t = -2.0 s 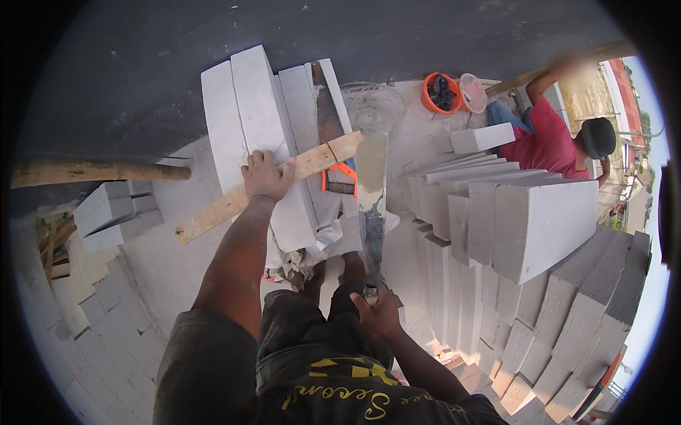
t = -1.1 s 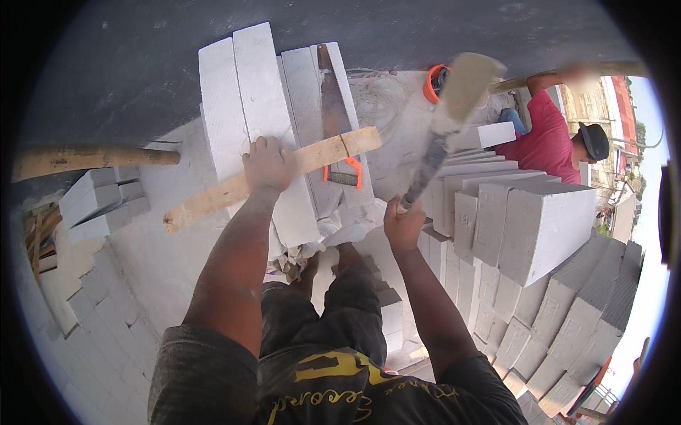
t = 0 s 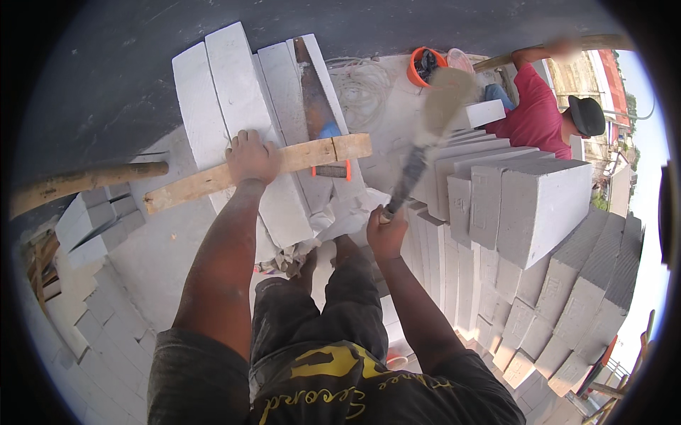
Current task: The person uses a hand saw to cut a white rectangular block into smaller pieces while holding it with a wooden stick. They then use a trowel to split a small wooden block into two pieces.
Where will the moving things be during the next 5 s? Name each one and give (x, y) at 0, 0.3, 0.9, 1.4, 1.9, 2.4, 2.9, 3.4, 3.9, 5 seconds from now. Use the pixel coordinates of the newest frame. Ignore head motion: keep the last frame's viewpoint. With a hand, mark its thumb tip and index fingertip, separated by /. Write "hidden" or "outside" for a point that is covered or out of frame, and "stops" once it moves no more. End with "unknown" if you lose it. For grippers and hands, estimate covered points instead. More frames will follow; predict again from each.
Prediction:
wooden plank: (257, 167) (252, 165) (256, 162) (256, 163) (262, 159) (249, 143) (246, 146) (237, 132) (237, 132) (240, 137)
long trowel blade with wooden handle: (422, 152) (473, 137) (312, 160) (294, 159) stops
hand saw with orange handle: (320, 112) (320, 112) (320, 112) (320, 112) (335, 116) (402, 159) (357, 152) (351, 140) (341, 128) (324, 107)
left hand: (265, 144)/(255, 140) (259, 142)/(250, 138) (254, 143)/(247, 144) (252, 146)/(246, 149) (286, 167)/(263, 145) (282, 147)/(256, 132) (283, 145)/(260, 128) (279, 119)/(257, 112) (279, 101)/(254, 115) (292, 122)/(265, 108)
right hand: (389, 207)/(395, 206) (397, 196)/(402, 201) (322, 211)/(331, 206) (313, 188)/(315, 174) (336, 179)/(336, 167) (385, 225)/(383, 234) (356, 218)/(360, 228) (350, 199)/(351, 202) (347, 198)/(350, 206) (348, 178)/(352, 189)

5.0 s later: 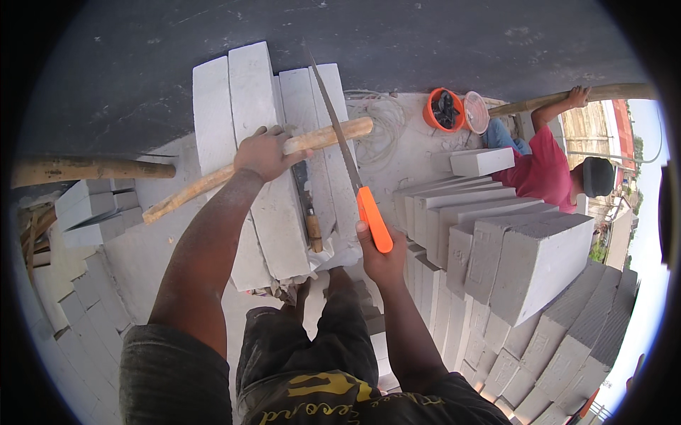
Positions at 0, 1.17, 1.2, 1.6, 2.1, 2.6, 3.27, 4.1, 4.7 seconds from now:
wooden plank: (257, 160) (260, 159) (260, 159) (261, 159) (262, 159) (263, 158) (261, 157) (229, 185) (233, 187)
hand saw with orange handle: (348, 159) (344, 133) (348, 140) (353, 150) (358, 174) (356, 162) (372, 197) (321, 250) (296, 213)
left hand: (312, 155)/(287, 135) (311, 151)/(289, 132) (311, 151)/(288, 133) (310, 151)/(285, 134) (311, 151)/(286, 135) (310, 154)/(284, 140) (306, 150)/(285, 137) (274, 153)/(259, 160) (275, 152)/(265, 161)
right hand: (359, 225)/(361, 235) (363, 208)/(366, 218) (365, 214)/(368, 223) (371, 220)/(379, 237) (372, 251)/(378, 267) (366, 239)/(368, 247) (365, 261)/(371, 278) (327, 297)/(328, 299) (328, 278)/(334, 289)

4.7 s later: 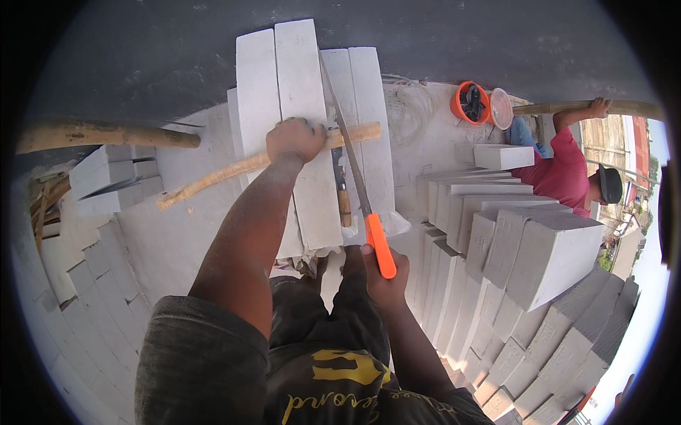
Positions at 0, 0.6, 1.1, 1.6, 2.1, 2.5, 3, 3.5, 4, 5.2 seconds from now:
hand saw with orange handle: (358, 178) (356, 178) (353, 164) (361, 197) (355, 157) (352, 155) (358, 193) (352, 142) (360, 193) (354, 144)
right hand: (366, 248)/(369, 261) (362, 247)/(363, 255) (363, 245)/(366, 257) (356, 270)/(358, 282) (361, 238)/(362, 253) (357, 224)/(357, 240) (362, 247)/(368, 266) (358, 213)/(360, 230) (359, 251)/(359, 267) (362, 216)/(364, 233)

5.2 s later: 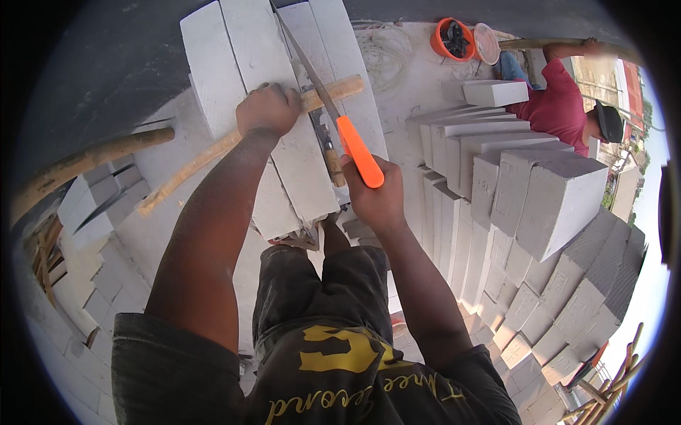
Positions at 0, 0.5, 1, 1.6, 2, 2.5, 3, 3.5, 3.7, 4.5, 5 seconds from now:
hand saw with orange handle: (328, 103) (347, 159) (333, 117) (344, 160) (332, 124) (350, 172) (331, 117) (353, 174) (330, 123) (351, 181) (331, 117)
left hand: (289, 92)/(279, 101) (281, 89)/(271, 98) (287, 90)/(274, 97) (281, 89)/(269, 96) (281, 89)/(271, 96) (282, 91)/(272, 99) (283, 89)/(272, 98) (280, 89)/(268, 99) (282, 90)/(271, 99) (278, 85)/(267, 94) (285, 89)/(272, 97)
right hand: (351, 182)/(357, 199) (357, 206)/(363, 222) (349, 203)/(349, 214) (358, 227)/(360, 238) (353, 204)/(357, 216) (363, 232)/(367, 243) (349, 196)/(357, 212) (367, 234)/(373, 246) (354, 205)/(361, 219) (364, 243)/(364, 249) (347, 191)/(353, 203)

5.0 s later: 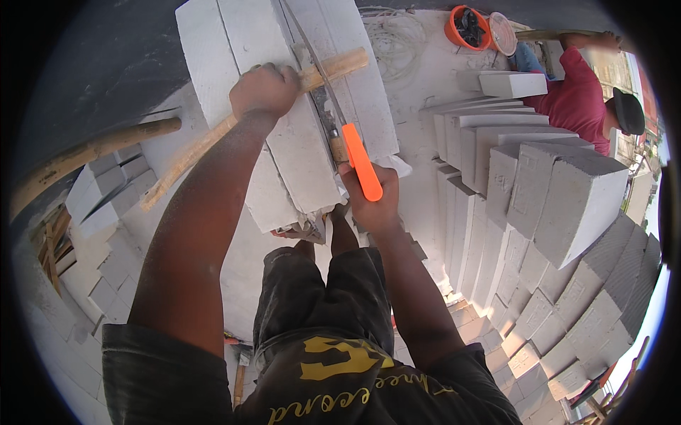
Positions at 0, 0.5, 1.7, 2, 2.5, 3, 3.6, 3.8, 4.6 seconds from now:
wooden plank: (250, 112) (248, 115) (252, 117) (251, 107) (253, 115) (252, 108) (256, 113) (257, 113) (238, 97)
hand saw with orange handle: (333, 101) (358, 173) (339, 126) (336, 106) (365, 175) (339, 103) (353, 142) (361, 131) (357, 121)
left hand: (286, 72)/(274, 82) (285, 72)/(273, 82) (283, 73)/(274, 83) (284, 73)/(274, 84) (284, 75)/(274, 85) (286, 72)/(277, 82) (289, 74)/(282, 84) (285, 71)/(278, 83) (270, 29)/(261, 50)
right hand: (349, 182)/(356, 196) (365, 233)/(365, 241) (351, 202)/(356, 210) (361, 219)/(362, 221) (373, 243)/(376, 251) (360, 194)/(369, 207) (366, 225)/(372, 236) (377, 207)/(383, 219) (372, 192)/(388, 197)

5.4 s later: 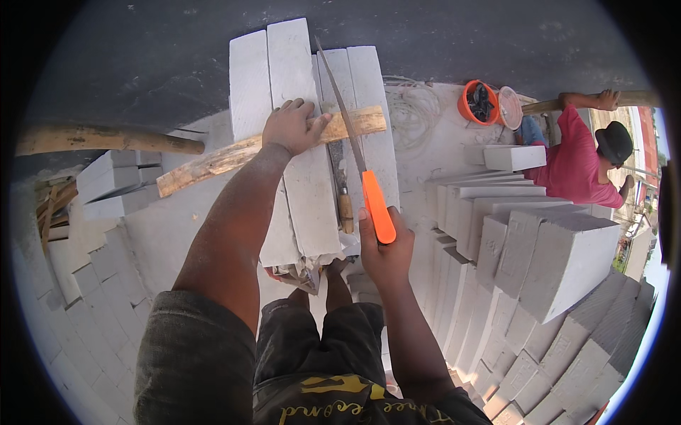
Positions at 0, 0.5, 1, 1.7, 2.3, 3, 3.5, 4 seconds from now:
hand saw with orange handle: (355, 149) (363, 168) (351, 130) (359, 137) (361, 157) (356, 148) (359, 170) (361, 166)
right hand: (363, 218)/(372, 231) (373, 232)/(381, 248) (369, 209)/(374, 219) (382, 204)/(381, 210) (375, 218)/(378, 227) (378, 237)/(380, 246) stops

